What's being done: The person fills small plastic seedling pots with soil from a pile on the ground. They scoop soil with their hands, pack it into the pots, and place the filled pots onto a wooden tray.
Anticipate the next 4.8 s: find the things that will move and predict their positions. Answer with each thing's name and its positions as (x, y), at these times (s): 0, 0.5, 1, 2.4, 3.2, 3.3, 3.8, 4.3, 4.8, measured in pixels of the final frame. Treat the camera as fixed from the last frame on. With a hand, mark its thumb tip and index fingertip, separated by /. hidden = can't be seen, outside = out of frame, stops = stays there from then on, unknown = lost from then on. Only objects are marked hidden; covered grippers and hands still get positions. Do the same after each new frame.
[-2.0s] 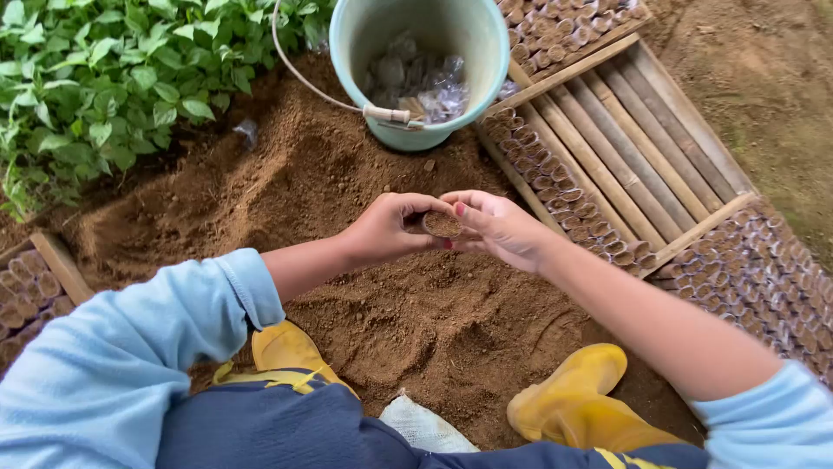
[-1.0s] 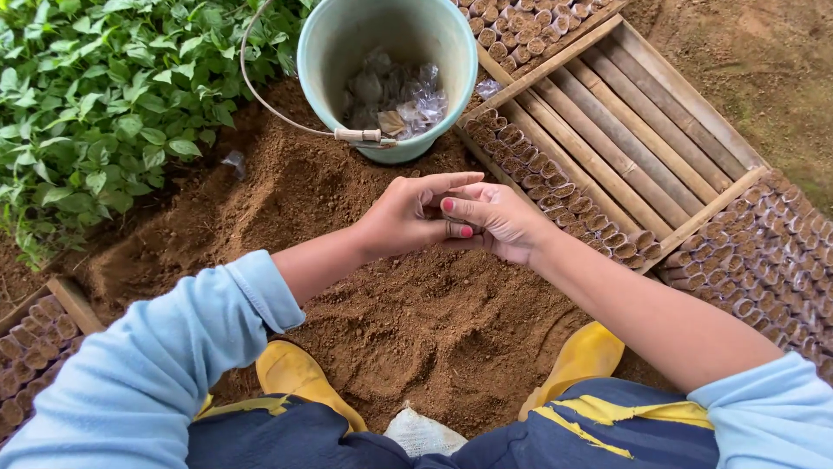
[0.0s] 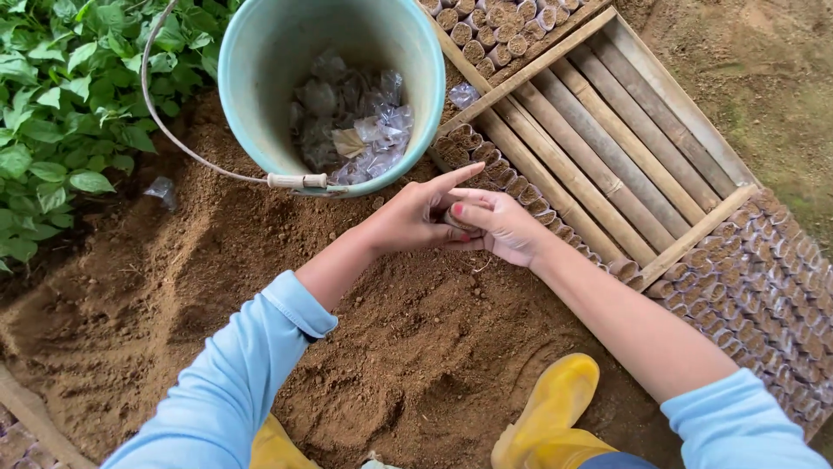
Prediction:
small clear plastic seedling pot: (458, 218) (477, 217) (540, 218) (594, 238) (612, 261) (612, 262) (616, 265) (620, 264) (608, 266)
left hand: (466, 237)/(481, 164) (494, 234)/(503, 165) (538, 238)/(556, 161) (552, 286)/(568, 202) (556, 286)/(574, 270) (554, 285)/(573, 270) (544, 278)/(573, 275) (536, 275)/(566, 277) (537, 277)/(566, 281)
right hand: (449, 208)/(437, 193) (459, 218)/(452, 198) (500, 222)/(492, 188) (548, 252)/(543, 232) (586, 258)/(576, 257) (587, 255)/(575, 258) (591, 265)/(576, 267) (599, 256)/(578, 254) (600, 257)/(580, 260)

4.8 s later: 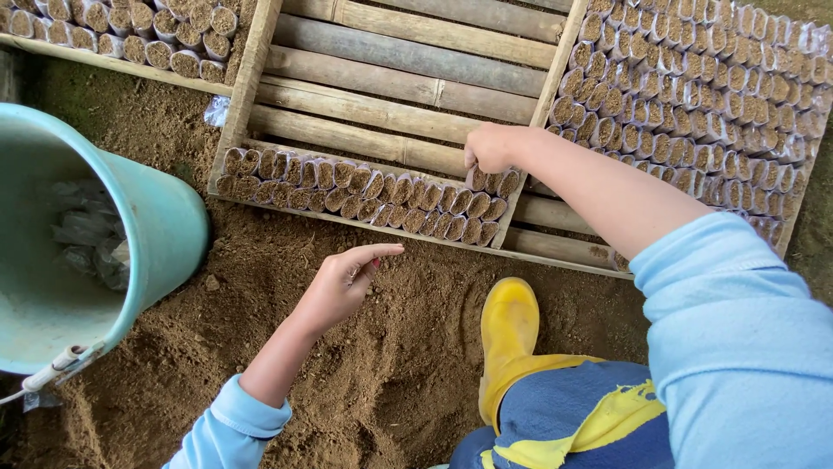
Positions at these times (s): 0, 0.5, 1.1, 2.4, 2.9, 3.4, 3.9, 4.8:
small clear plastic seedling pot: hidden hidden hidden hidden (118, 265) (64, 375) (138, 418) (157, 416)
left hand: (370, 268)/(400, 253) (368, 270)/(398, 253) (355, 281)/(379, 258) (179, 380)/(180, 376) (158, 378)/(167, 363) (41, 438)/(22, 388) (138, 423)/(140, 416) (152, 429)/(157, 412)
right hand: (483, 159)/(469, 173) (485, 149)/(467, 155) (462, 158)/(458, 161) (179, 241)/(176, 204) (121, 259)/(127, 262) (60, 369)/(68, 367) (126, 412)/(136, 412) (248, 301)/(242, 287)

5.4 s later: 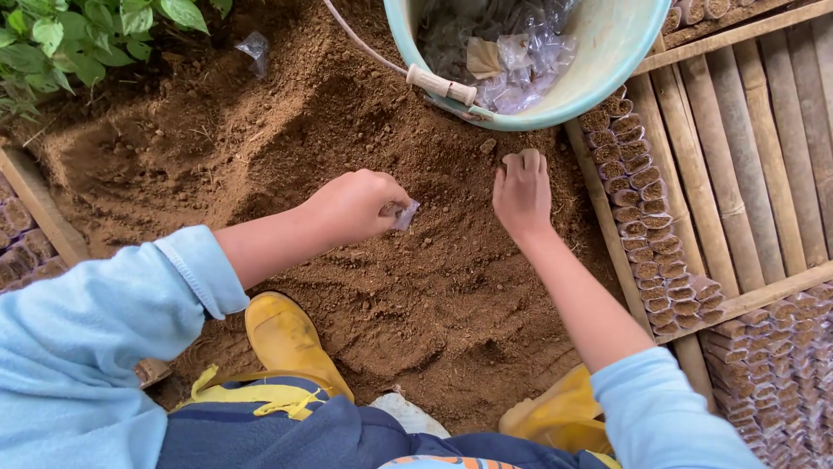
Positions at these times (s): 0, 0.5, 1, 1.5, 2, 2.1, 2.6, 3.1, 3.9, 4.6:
small clear plastic seedling pot: (405, 215) (411, 213) (406, 203) (414, 192) (415, 200) (417, 203) (421, 197) (399, 207) (406, 222) (409, 214)
left hand: (393, 220)/(406, 212) (397, 220)/(412, 212) (403, 201)/(407, 202) (393, 195)/(401, 191) (402, 212)/(405, 200) (408, 218)/(409, 204) (408, 212)/(416, 206) (390, 220)/(396, 202) (395, 232)/(402, 214) (399, 226)/(408, 208)
right hand: (503, 169)/(507, 165) (443, 204)/(452, 219) (447, 189)/(437, 173) (432, 197)/(433, 170) (431, 219)/(426, 188) (424, 224)/(417, 192) (446, 219)/(427, 182) (427, 198)/(431, 185) (485, 176)/(488, 174) (445, 200)/(442, 202)

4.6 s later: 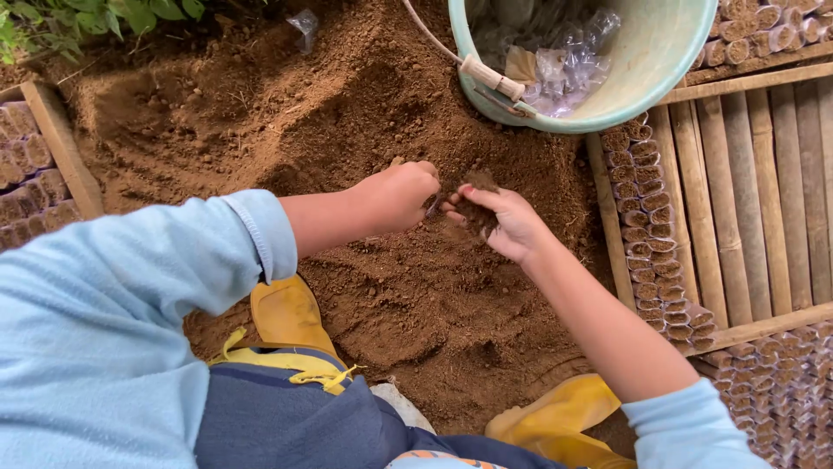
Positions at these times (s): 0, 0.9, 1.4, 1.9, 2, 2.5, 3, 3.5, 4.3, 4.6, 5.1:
small clear plastic seedling pot: (431, 203) (438, 203) (433, 196) (432, 197) (429, 197) (440, 205) (445, 219) (480, 284) (527, 319) (517, 310) (474, 236)
left hand: (420, 213)/(429, 198) (432, 218)/(438, 202) (422, 206)/(436, 188) (421, 203)/(436, 185) (420, 204)/(434, 186) (431, 216)/(443, 203) (450, 234)/(461, 209) (481, 308)/(500, 282) (478, 352)/(525, 309) (507, 334)/(530, 279) (474, 256)/(474, 231)
right hand: (468, 193)/(464, 195) (455, 219)/(446, 190) (477, 222)/(477, 229) (445, 213)/(445, 225) (459, 197)/(456, 216) (460, 189)/(452, 212) (484, 216)/(488, 185) (491, 294)/(499, 261) (533, 333)/(525, 296) (528, 342)/(518, 289) (490, 268)/(478, 226)

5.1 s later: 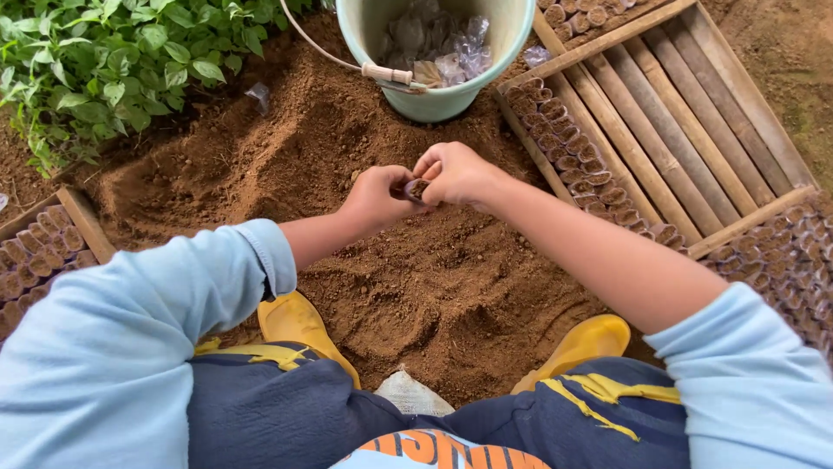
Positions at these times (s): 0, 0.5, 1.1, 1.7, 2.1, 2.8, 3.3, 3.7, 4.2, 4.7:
small clear plastic seedling pot: (414, 191) (349, 169) (384, 168) (410, 182) (402, 204) (366, 184) (358, 187) (364, 184) (388, 182) (403, 179)
left hand: (422, 211)/(417, 193) (363, 182)/(358, 156) (390, 179)/(389, 159) (423, 202)/(424, 175) (414, 219)/(416, 196) (379, 200)/(379, 173) (366, 197)/(369, 174) (372, 197)/(375, 175) (388, 194)/(396, 173) (403, 198)/(405, 178)
right hand: (431, 209)/(413, 181) (417, 198)/(413, 191) (415, 146)/(396, 136) (428, 186)/(423, 179) (435, 196)/(405, 195) (424, 178)/(405, 173) (386, 239)/(376, 218) (403, 200)/(393, 192) (439, 169)/(427, 155) (427, 143)/(394, 142)

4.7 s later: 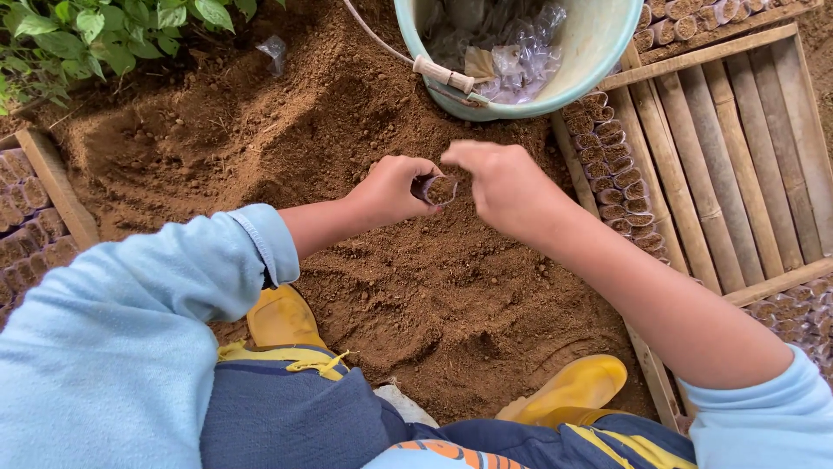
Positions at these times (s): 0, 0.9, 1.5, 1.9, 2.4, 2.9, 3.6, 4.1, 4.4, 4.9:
small clear plastic seedling pot: (436, 190) (513, 211) (544, 297) (579, 295) (575, 294) (557, 272) (565, 284) (562, 293) (552, 290) (551, 293)
left hand: (433, 211)/(438, 189) (509, 232)/(519, 193) (547, 335)/(557, 292) (597, 350)/(606, 297) (572, 338)/(591, 282) (573, 306)/(580, 265) (587, 342)/(611, 247) (587, 338)/(620, 249) (590, 342)/(620, 254) (592, 345)/(629, 263)
right hand: (482, 171)/(442, 160) (517, 213)/(506, 178) (542, 296)/(521, 254) (582, 288)/(576, 244) (594, 311)/(557, 251) (563, 274)/(544, 226) (567, 274)/(543, 235) (562, 282)/(537, 240) (552, 285)/(537, 240) (547, 286)/(530, 245)

